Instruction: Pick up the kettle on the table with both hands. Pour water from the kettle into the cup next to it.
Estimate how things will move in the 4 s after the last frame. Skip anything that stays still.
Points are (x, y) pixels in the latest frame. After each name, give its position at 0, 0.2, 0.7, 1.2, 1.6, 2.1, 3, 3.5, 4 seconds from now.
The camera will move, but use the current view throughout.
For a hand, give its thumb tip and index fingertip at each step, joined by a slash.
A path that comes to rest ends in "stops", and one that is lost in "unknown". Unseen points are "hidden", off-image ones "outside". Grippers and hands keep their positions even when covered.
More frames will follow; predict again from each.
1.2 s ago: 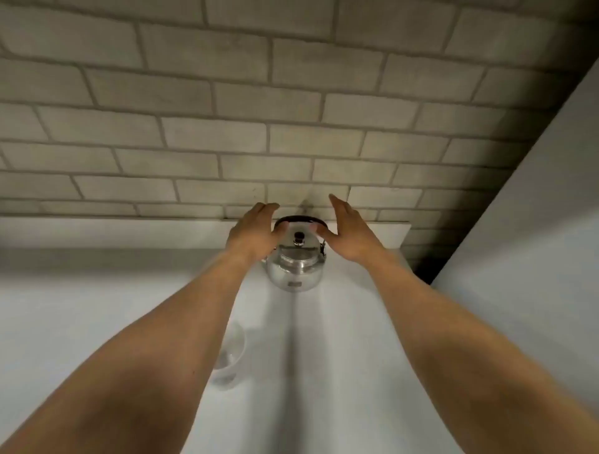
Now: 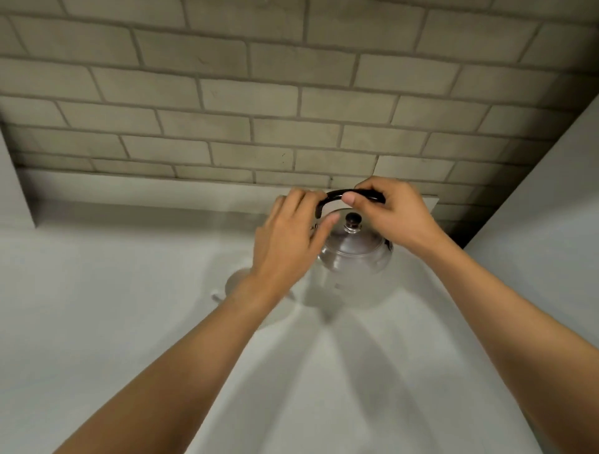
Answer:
silver kettle with black handle: (352, 244) (355, 271) (347, 298) (330, 284) (333, 279) (345, 279) (352, 275) (352, 270) (349, 267)
left hand: (335, 216)/(323, 200) (355, 283)/(341, 250) (350, 303)/(326, 265) (327, 286)/(301, 253) (329, 284)/(301, 255) (335, 284)/(308, 256) (339, 279)/(315, 252) (336, 273)/(314, 249) (331, 270)/(309, 245)
right hand: (345, 193)/(350, 198) (348, 212)/(345, 211) (333, 231)/(333, 227) (278, 227)/(283, 221) (263, 232)/(274, 222) (258, 239)/(269, 229) (257, 238)/(270, 227) (252, 236)/(268, 224) (245, 238)/(265, 224)

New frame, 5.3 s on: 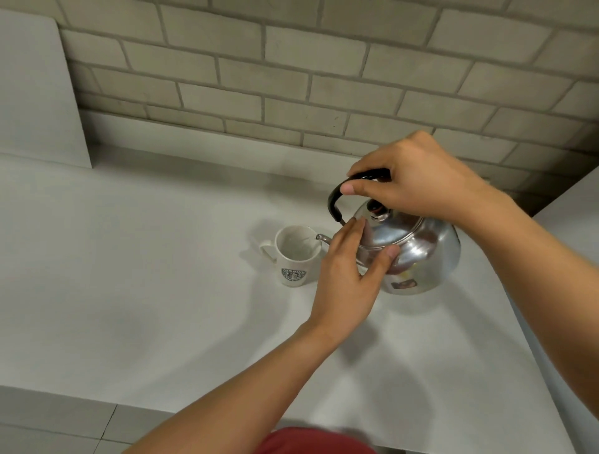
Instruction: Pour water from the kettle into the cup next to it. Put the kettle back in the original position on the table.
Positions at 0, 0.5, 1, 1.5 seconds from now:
silver kettle with black handle: (401, 243) (395, 253) (393, 237) (365, 192)
left hand: (392, 244)/(368, 220) (364, 219)/(351, 207) (378, 187)/(389, 178) (349, 151)/(357, 144)
right hand: (342, 183)/(345, 176) (402, 190)/(402, 181) (412, 185)/(403, 179) (404, 164)/(396, 160)

